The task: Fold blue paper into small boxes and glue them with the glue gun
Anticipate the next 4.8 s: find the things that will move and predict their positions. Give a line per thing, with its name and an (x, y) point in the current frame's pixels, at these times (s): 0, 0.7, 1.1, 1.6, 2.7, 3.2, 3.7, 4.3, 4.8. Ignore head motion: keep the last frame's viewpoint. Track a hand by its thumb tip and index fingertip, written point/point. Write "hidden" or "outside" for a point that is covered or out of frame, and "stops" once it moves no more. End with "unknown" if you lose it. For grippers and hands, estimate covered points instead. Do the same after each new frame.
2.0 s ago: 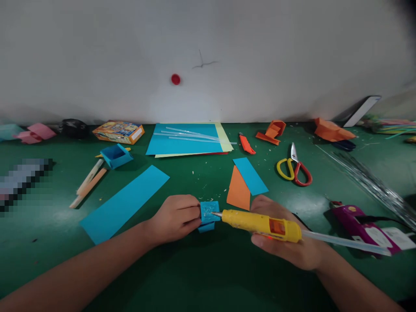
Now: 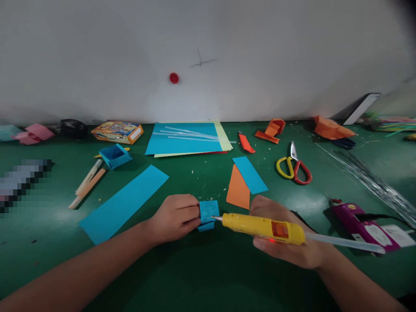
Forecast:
yellow hot glue gun: (268, 229) (264, 225) (265, 220) (266, 216) (281, 176) hidden hidden (277, 193) (277, 193)
right hand: (254, 241)/(271, 243) (251, 236)/(259, 236) (250, 230)/(255, 232) (252, 222)/(259, 227) (275, 189)/(283, 183) unknown

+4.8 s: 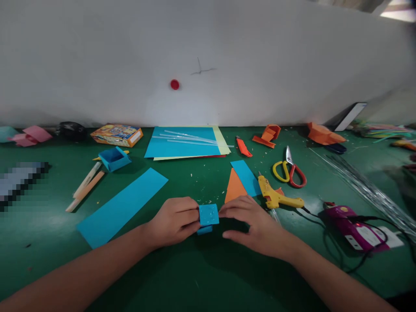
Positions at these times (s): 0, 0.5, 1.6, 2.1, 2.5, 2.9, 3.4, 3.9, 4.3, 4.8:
blue paper lid with folded strip: (207, 218) (209, 220) (210, 220) (211, 222) (218, 221) (228, 219) (230, 218) (231, 220) (228, 224) (228, 224)
open blue paper box: (114, 159) (114, 159) (114, 159) (114, 159) (114, 159) (114, 159) (117, 155) (182, 180) (195, 201) (197, 208)
left hand: (203, 220)/(197, 224) (204, 226)/(198, 226) (207, 227)/(203, 224) (205, 229)/(205, 227) (192, 237)/(201, 237) (135, 152)/(125, 131) (126, 159)/(113, 138) (179, 190)/(181, 159) (189, 209)/(198, 181) (190, 220)/(198, 183)
right hand: (223, 232)/(217, 217) (217, 226)/(217, 220) (212, 228)/(206, 231) (215, 223)/(211, 234) (224, 215)/(223, 229) (230, 205)/(235, 218) (231, 209)/(229, 216) (231, 212)/(232, 219) (227, 227)/(222, 228) (228, 222)/(217, 232)

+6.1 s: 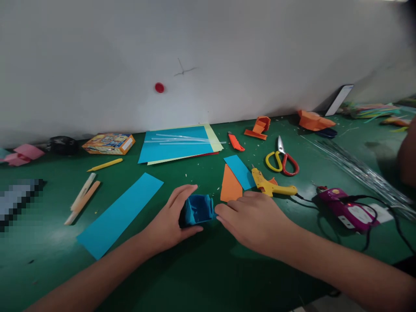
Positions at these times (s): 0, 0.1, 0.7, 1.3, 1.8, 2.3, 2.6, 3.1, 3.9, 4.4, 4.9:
blue paper lid with folded strip: (214, 211) (213, 212) (214, 224) (239, 238) (227, 246) (222, 242) (218, 228) (215, 219) (198, 212) (200, 208) (205, 220)
open blue paper box: (198, 210) (197, 211) (188, 221) (181, 230) stops
left hand: (199, 225)/(197, 187) (199, 228)/(197, 189) (190, 230)/(195, 199) (211, 231)/(211, 191) (210, 228)/(213, 212) (215, 235)/(215, 223) (211, 228)/(212, 225) (211, 220)/(213, 227) (179, 198)/(175, 221) (186, 201)/(181, 223) (195, 209)/(189, 230)
right hand: (227, 215)/(226, 216) (230, 214)/(226, 215) (214, 225)/(213, 223) (233, 211)/(227, 218) (222, 228)/(222, 227) (218, 231)/(216, 232) (218, 217)/(215, 215) (215, 212)/(216, 206) (213, 250)/(210, 206) (213, 224)/(215, 206) (227, 216)/(220, 203)

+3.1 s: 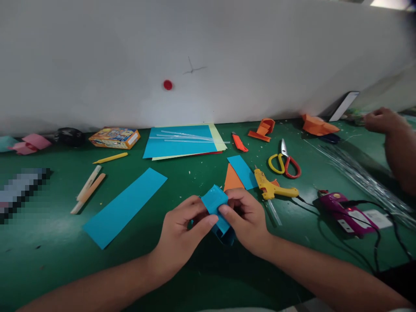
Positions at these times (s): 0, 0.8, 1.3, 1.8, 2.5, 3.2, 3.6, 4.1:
blue paper lid with folded strip: (220, 214) (203, 206) (205, 203) (210, 214) (223, 229) (232, 225) (236, 223) (221, 229)
open blue paper box: (190, 220) (190, 220) (190, 220) (190, 220) (190, 220) (190, 220) (202, 213) (196, 214)
left hand: (216, 214)/(217, 222) (186, 191)/(182, 213) (192, 195)/(186, 216) (201, 203)/(194, 223) (210, 209)/(206, 231) (198, 222)/(196, 191) (205, 230)/(204, 194) (211, 230)/(204, 191)
right hand: (220, 207)/(221, 202) (216, 244)/(216, 201) (217, 219)/(219, 201) (231, 211)/(225, 198) (228, 212)/(215, 215) unknown

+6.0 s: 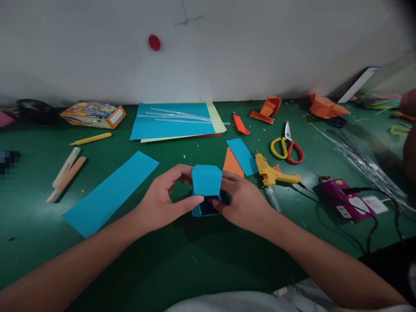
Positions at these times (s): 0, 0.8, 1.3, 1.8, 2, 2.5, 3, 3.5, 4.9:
blue paper lid with folded strip: (207, 183) (202, 181) (201, 180) (201, 182) (201, 182) stops
open blue paper box: (206, 206) (209, 208) (208, 208) (207, 212) (205, 211) (202, 213) (200, 213) (201, 213) (202, 211)
left hand: (202, 196)/(201, 177) (199, 196)/(196, 177) (198, 194)/(194, 175) (198, 194)/(195, 176) (198, 194)/(195, 177) (194, 192)/(191, 179) stops
right hand: (216, 199)/(210, 190) (210, 222)/(209, 206) (208, 220)/(208, 209) (205, 226)/(203, 212) (204, 226)/(204, 216) (201, 228)/(203, 213) (202, 224)/(205, 216) (203, 227)/(202, 216) (212, 223)/(218, 225)

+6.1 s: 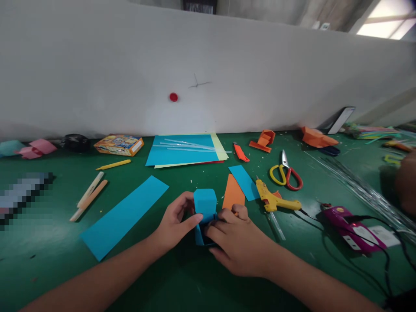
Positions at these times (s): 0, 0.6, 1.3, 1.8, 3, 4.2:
blue paper lid with folded strip: (205, 205) (205, 204) (205, 204) (205, 204) (212, 206) (210, 229)
left hand: (202, 215)/(201, 204) (202, 215)/(201, 204) (202, 214)/(201, 204) (203, 214)/(201, 204) (206, 213)/(204, 215) (207, 248)/(212, 221)
right hand: (212, 251)/(210, 240) (221, 238)/(212, 240) (216, 245)/(210, 243) (212, 247)/(209, 240) (231, 224)/(225, 191) (218, 243)/(212, 216)

